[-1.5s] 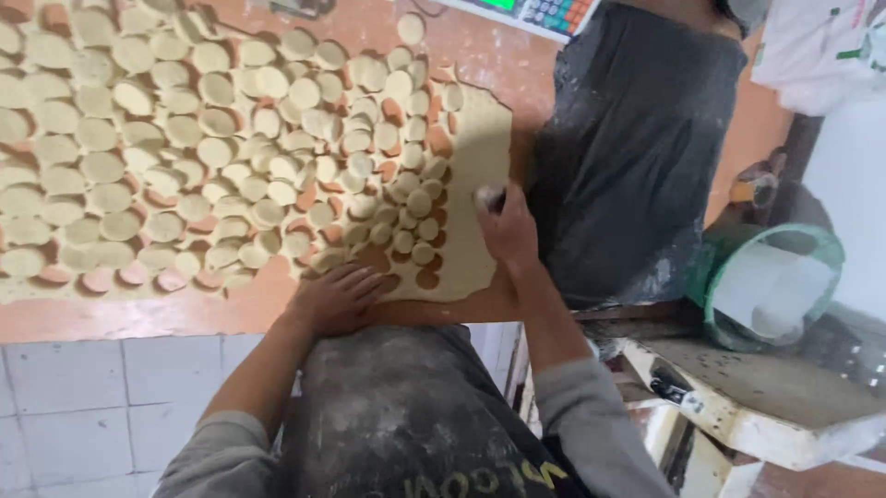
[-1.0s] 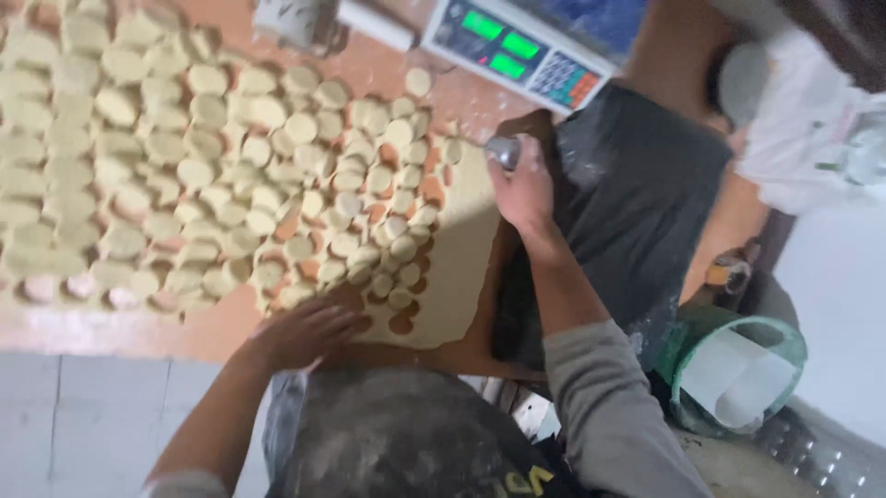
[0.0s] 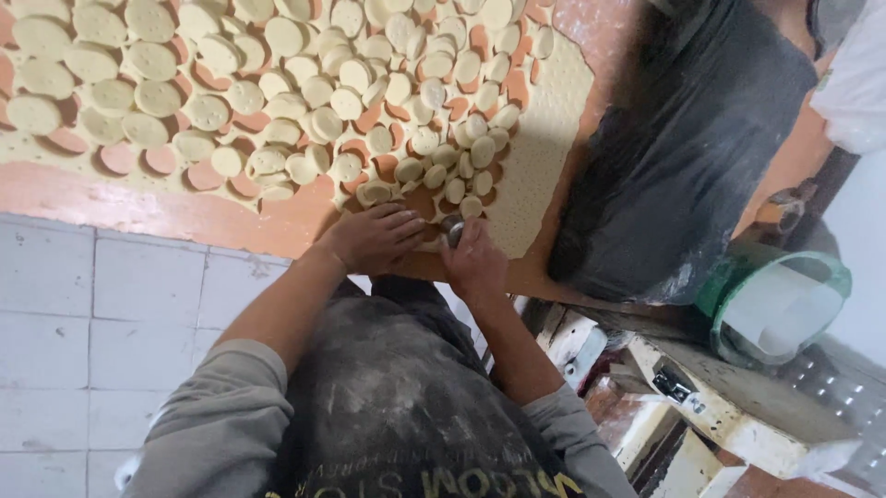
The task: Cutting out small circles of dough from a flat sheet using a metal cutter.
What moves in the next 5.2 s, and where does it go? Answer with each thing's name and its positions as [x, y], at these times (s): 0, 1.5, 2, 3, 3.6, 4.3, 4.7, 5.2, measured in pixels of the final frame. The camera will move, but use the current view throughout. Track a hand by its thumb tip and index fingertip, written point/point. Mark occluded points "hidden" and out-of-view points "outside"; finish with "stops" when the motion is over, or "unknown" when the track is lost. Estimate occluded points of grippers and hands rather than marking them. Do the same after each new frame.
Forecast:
small round metal dough cutter: [453, 228] [533, 216] [550, 207] [603, 119] [577, 32] [580, 67] [560, 78] [547, 89]
left hand: [406, 256]/[421, 234] [464, 197]/[437, 184] [452, 242]/[465, 228] [449, 196]/[439, 174] [402, 220]/[406, 198] [385, 233]/[391, 206] stops
right hand: [441, 239]/[470, 220] [529, 217]/[540, 211] [546, 211]/[554, 199] [596, 123]/[608, 115] [565, 41]/[600, 19] [581, 60]/[582, 68] [549, 70]/[581, 45] [535, 94]/[575, 77]

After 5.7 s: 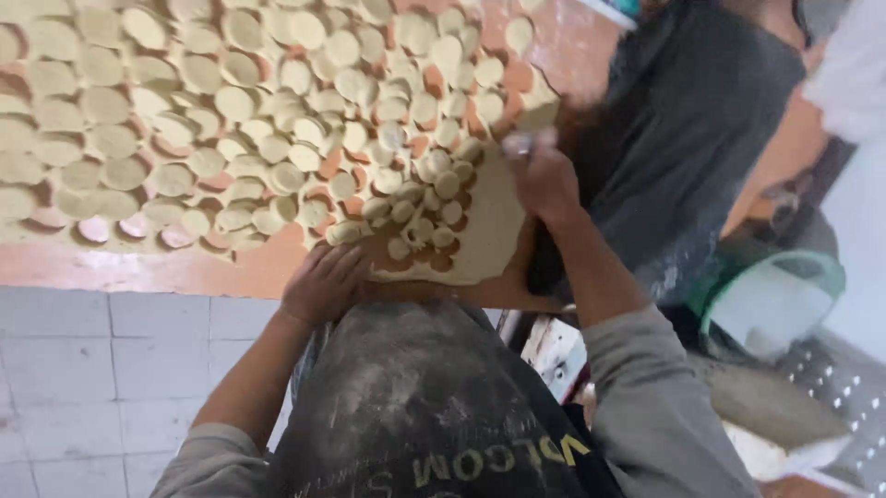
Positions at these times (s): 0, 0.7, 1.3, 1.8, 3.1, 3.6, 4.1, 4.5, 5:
small round metal dough cutter: [516, 145] [506, 192] [509, 202] [502, 212] [474, 260] [463, 288] [541, 283] [561, 118] [548, 109]
left hand: [361, 297]/[365, 271] [363, 302]/[368, 277] [360, 310]/[355, 288] [364, 308]/[366, 275] [361, 316]/[364, 297] [361, 310]/[365, 291] [363, 311]/[367, 288] [364, 302]/[369, 274] [366, 293]/[359, 275]
right hand: [513, 156]/[534, 149] [501, 206]/[520, 187] [509, 209]/[514, 211] [496, 214]/[508, 218] [485, 268]/[489, 254] [451, 290]/[485, 274] [537, 273]/[543, 275] [547, 132]/[584, 121] [538, 89]/[551, 88]

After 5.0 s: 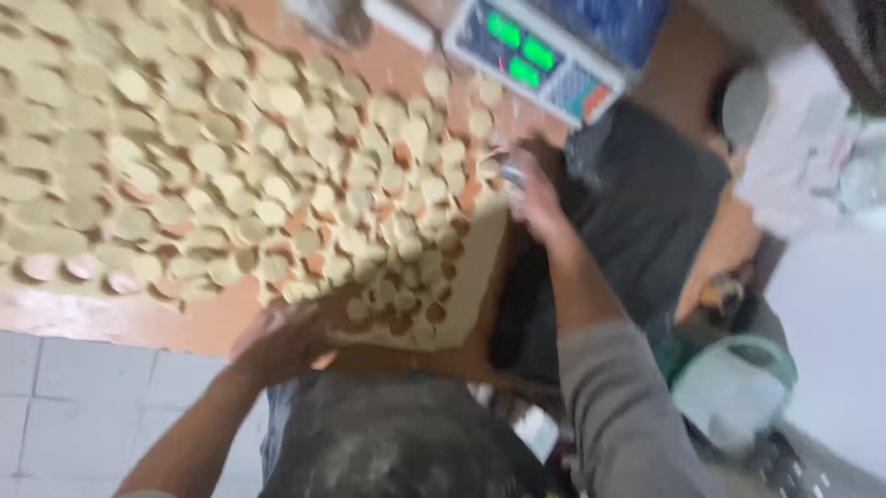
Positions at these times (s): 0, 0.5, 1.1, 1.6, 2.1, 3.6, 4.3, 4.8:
small round metal dough cutter: [511, 173] [497, 193] [483, 217] [481, 239] [495, 259] [466, 310] [461, 327] [514, 333]
left hand: [316, 332]/[312, 314] [325, 338]/[326, 306] [314, 351]/[319, 317] [312, 342]/[318, 312] [312, 349]/[319, 319] [317, 347]/[325, 324] [315, 358]/[325, 333] [324, 359]/[335, 334]
right hand: [502, 154]/[514, 155] [486, 194]/[521, 178] [471, 224]/[505, 214] [466, 240]/[495, 240] [495, 257]/[515, 256] [459, 308]/[480, 306] [446, 330]/[476, 324] [502, 336]/[506, 330]

